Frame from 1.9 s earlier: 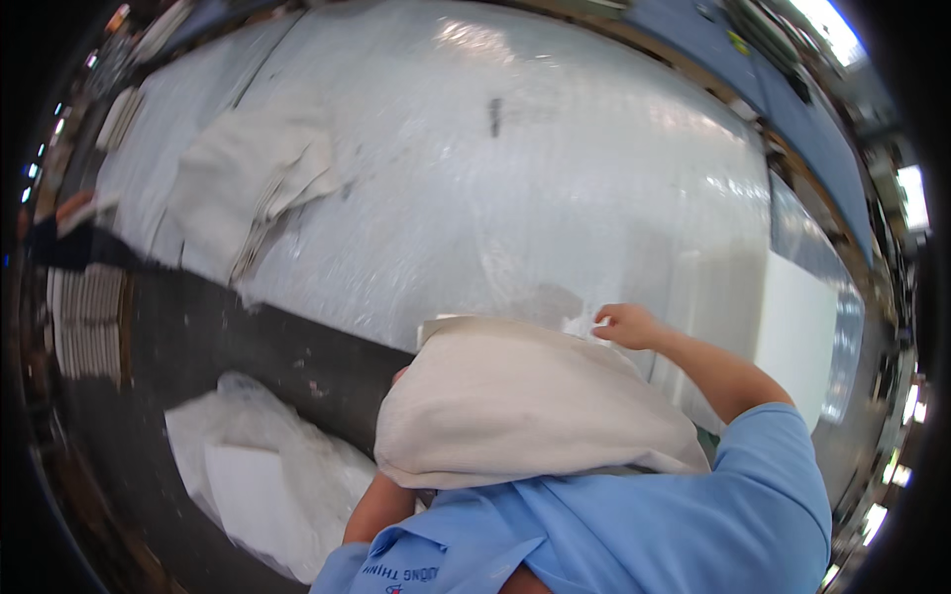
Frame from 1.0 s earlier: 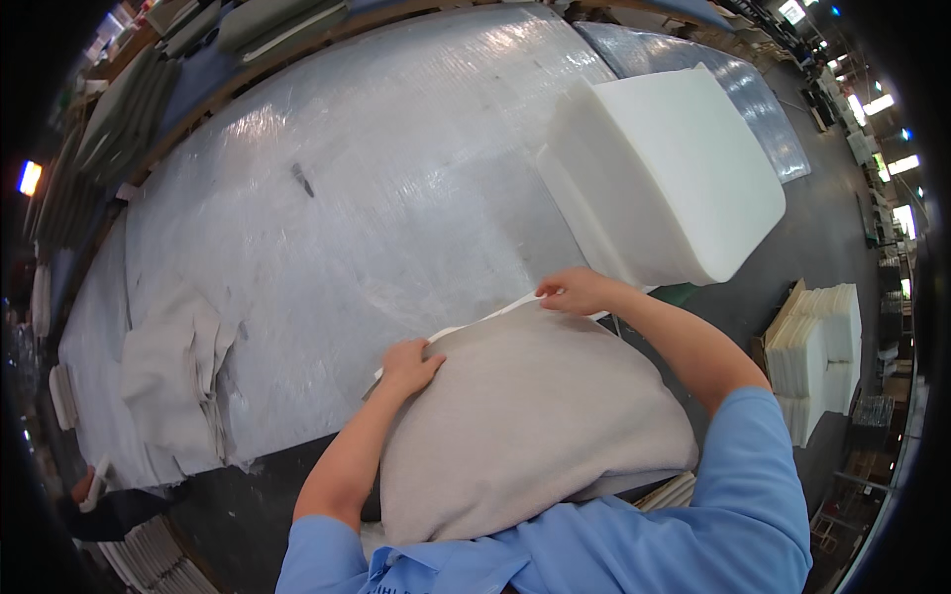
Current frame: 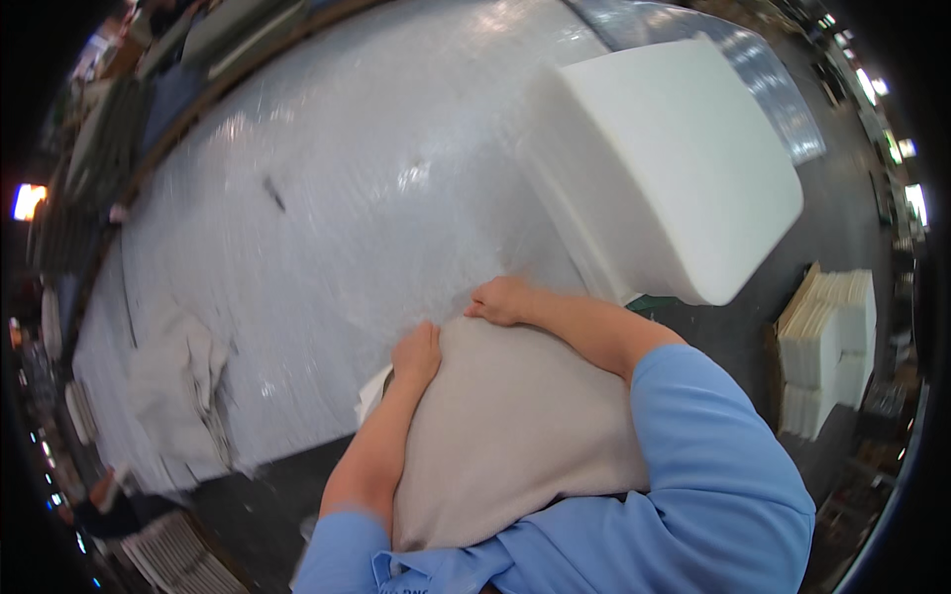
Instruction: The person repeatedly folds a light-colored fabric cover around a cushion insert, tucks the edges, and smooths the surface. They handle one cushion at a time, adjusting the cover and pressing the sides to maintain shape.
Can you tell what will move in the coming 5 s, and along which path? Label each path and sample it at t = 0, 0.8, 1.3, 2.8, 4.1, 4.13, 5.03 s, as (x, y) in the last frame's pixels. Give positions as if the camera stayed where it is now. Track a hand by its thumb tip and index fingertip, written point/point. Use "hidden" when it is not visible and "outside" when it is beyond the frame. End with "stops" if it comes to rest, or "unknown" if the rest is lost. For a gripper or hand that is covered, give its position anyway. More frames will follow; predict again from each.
cushion in a beige fabric cover: (513, 426) (440, 378) (437, 390) (418, 404) (392, 360) (393, 361) (543, 461)
left hand: (438, 330)/(430, 338) (471, 299)/(458, 308) (468, 295)/(452, 298) (548, 315)/(538, 309) (490, 296)/(467, 299) (492, 297)/(468, 298) (511, 473)/(549, 437)
right hand: (467, 310)/(483, 308) (470, 452)/(458, 427) (412, 441)/(400, 421) (534, 345)/(511, 358) (535, 335)/(512, 340) (535, 334)/(512, 339) (570, 443)/(567, 434)

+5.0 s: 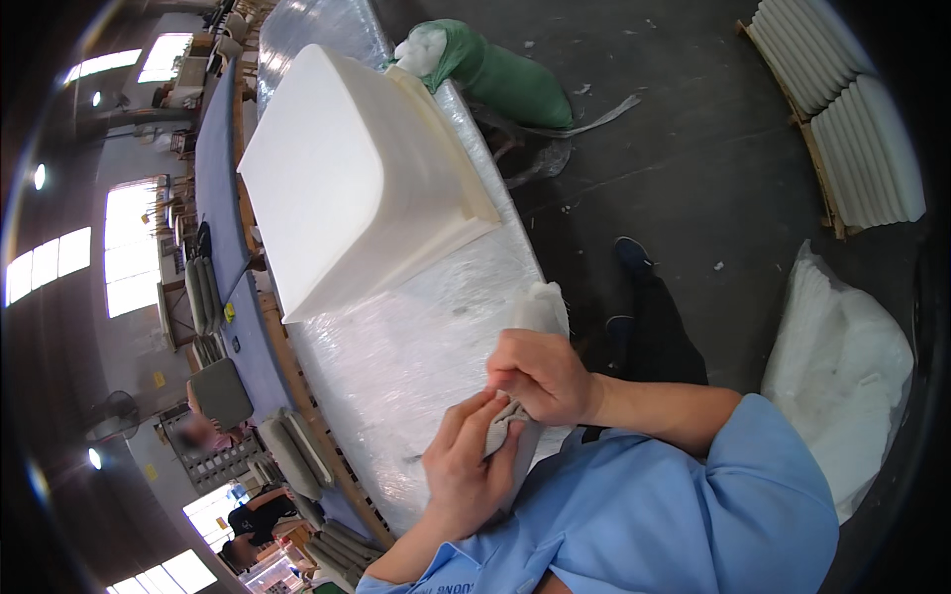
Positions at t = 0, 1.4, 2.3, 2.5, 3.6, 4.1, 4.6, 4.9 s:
cushion in a beige fabric cover: (523, 404) (453, 436) (438, 488) (436, 484) (509, 432) (558, 388) (570, 360) (536, 442)
left hand: (529, 435)/(497, 393) (446, 477)/(389, 455) (478, 508)/(431, 522) (470, 506)/(443, 516) (538, 447)/(540, 420) (546, 407)/(558, 389) (576, 450)/(575, 445) (548, 446)/(525, 441)
right hand: (488, 387)/(494, 378) (421, 386)/(437, 388) (464, 486)/(408, 496) (467, 491)/(420, 494) (532, 511)/(518, 475) (563, 444)/(552, 408) (538, 419)/(536, 392) (563, 484)/(514, 479)

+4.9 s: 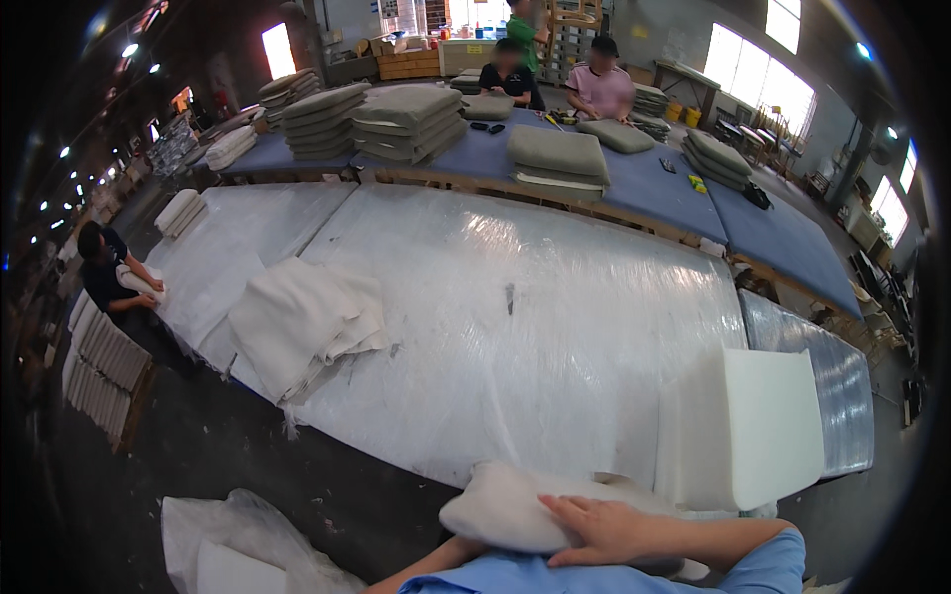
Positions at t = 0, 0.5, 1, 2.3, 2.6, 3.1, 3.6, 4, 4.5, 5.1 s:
cushion in a beige fabric cover: (557, 515) (576, 475) (600, 476) (609, 489) (615, 488) (622, 487) (626, 474) (612, 478) (598, 468) (564, 477)
left hand: (525, 498)/(528, 474) (487, 450)/(485, 422) (501, 441)/(506, 426) (518, 449)/(534, 440) (521, 448)/(538, 436) (530, 444)/(542, 438) (542, 453)/(551, 427) (521, 459)/(539, 427) (515, 459)/(524, 428) (515, 495)/(547, 457)
right hand: (554, 555)/(546, 494) (576, 495)/(588, 447) (529, 460)/(534, 441) (535, 468)/(547, 464) (539, 463)/(552, 455) (541, 466)/(548, 447) (552, 456)/(555, 429) (551, 485)/(561, 436) (578, 475)/(594, 442) (631, 503)/(643, 482)

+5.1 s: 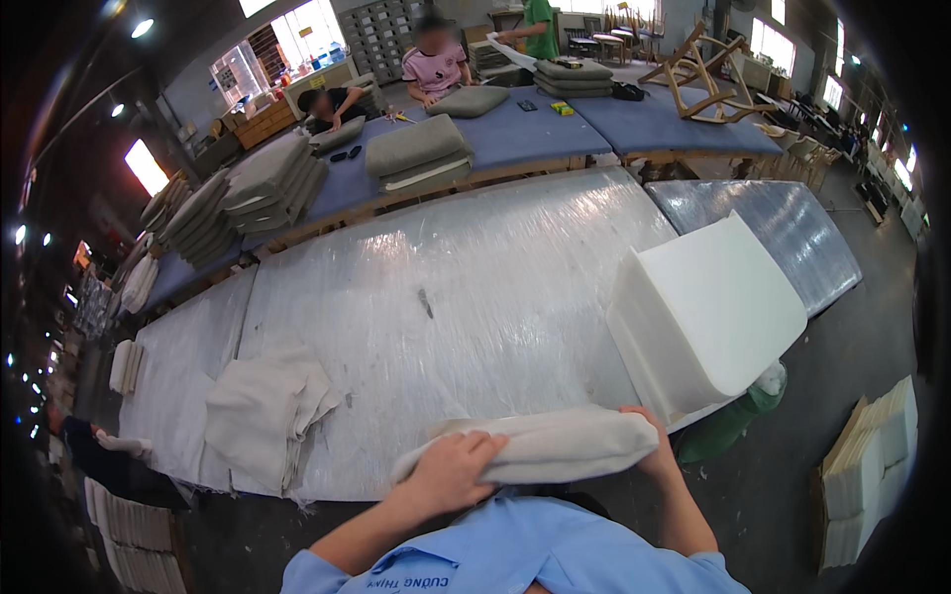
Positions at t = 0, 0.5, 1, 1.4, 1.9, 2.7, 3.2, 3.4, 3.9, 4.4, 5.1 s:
cushion in a beige fabric cover: (535, 448) (530, 475) (522, 490) (538, 488) (532, 479) (530, 480) (528, 437) (534, 447) (524, 411) (515, 413) (526, 452)
left hand: (491, 486)/(503, 441) (480, 450)/(475, 442) (474, 420)/(471, 423) (499, 424)/(493, 426) (494, 417)/(486, 425) (470, 431)/(465, 441) (401, 448)/(434, 448) (411, 444)/(446, 447) (391, 416)/(417, 409) (379, 391)/(404, 384) (460, 475)/(458, 446)
right hand: (619, 440)/(622, 416) (617, 420)/(610, 419) (526, 427)/(528, 420) (531, 416)/(540, 418) (522, 411)/(532, 416) (555, 414)/(569, 415) (623, 375)/(612, 397) (635, 380)/(616, 406) (640, 356)/(622, 356) (671, 376)/(645, 374) (653, 345)/(625, 369)

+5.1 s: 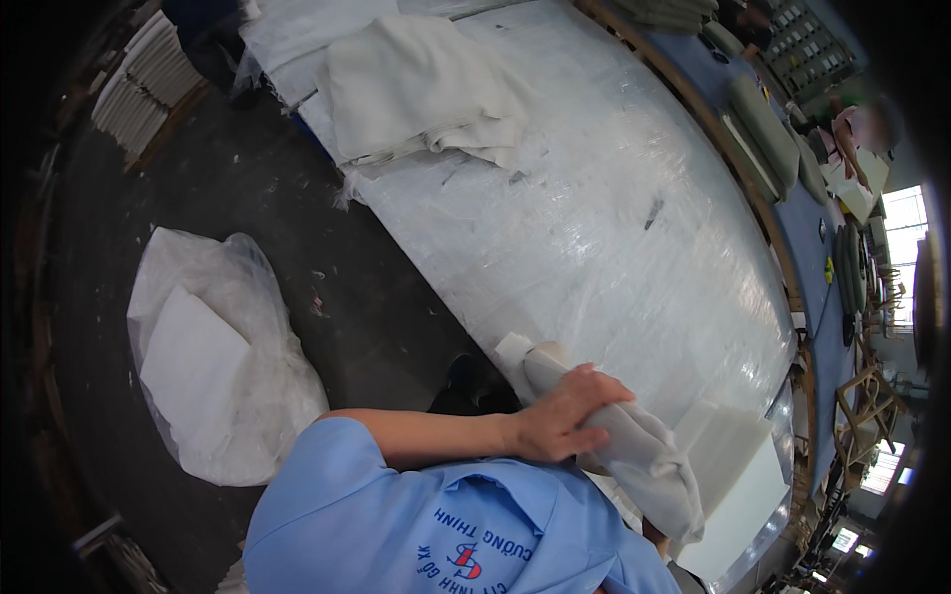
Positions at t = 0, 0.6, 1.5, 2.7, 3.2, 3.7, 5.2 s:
cushion in a beige fabric cover: (612, 438) (607, 432) (590, 425) (592, 431) (587, 449) (590, 447) (611, 466)
left hand: (605, 428)/(626, 400) (566, 434)/(580, 421) (527, 431)/(511, 419) (471, 393)/(488, 393) (475, 380)/(491, 389) (477, 379)/(498, 385) (525, 424)/(517, 408)
right hand: (718, 485)/(697, 473) (745, 427)/(719, 439) (522, 391)/(514, 380) (480, 381)/(501, 376) (479, 377)/(493, 375) (518, 378)/(534, 374) (668, 510)/(652, 489)

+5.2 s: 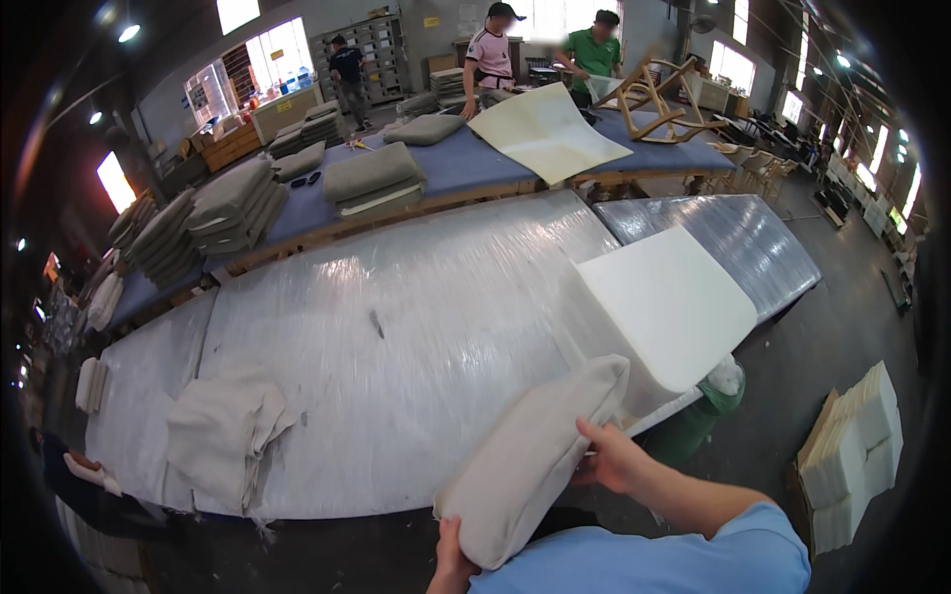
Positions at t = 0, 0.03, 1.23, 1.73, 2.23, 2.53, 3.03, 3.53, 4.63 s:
cushion in a beige fabric cover: (532, 457) (534, 458) (491, 434) (482, 429) (453, 463) (481, 456) (481, 448) (487, 445) (534, 455)
left hand: (455, 516)/(462, 511) (463, 517)/(467, 512) (465, 554)/(417, 525) (471, 526)/(428, 505) (461, 514)/(426, 507) (482, 508)/(436, 513) (480, 503)/(477, 503) (467, 506)/(465, 501) (468, 526)/(474, 500)
right hand: (579, 421)/(579, 419) (579, 419)/(584, 417) (508, 447)/(457, 432) (491, 461)/(447, 459) (483, 455)/(432, 451) (440, 459)/(422, 464) (437, 505)/(436, 507) (434, 522)/(437, 506) (449, 518)/(449, 515)

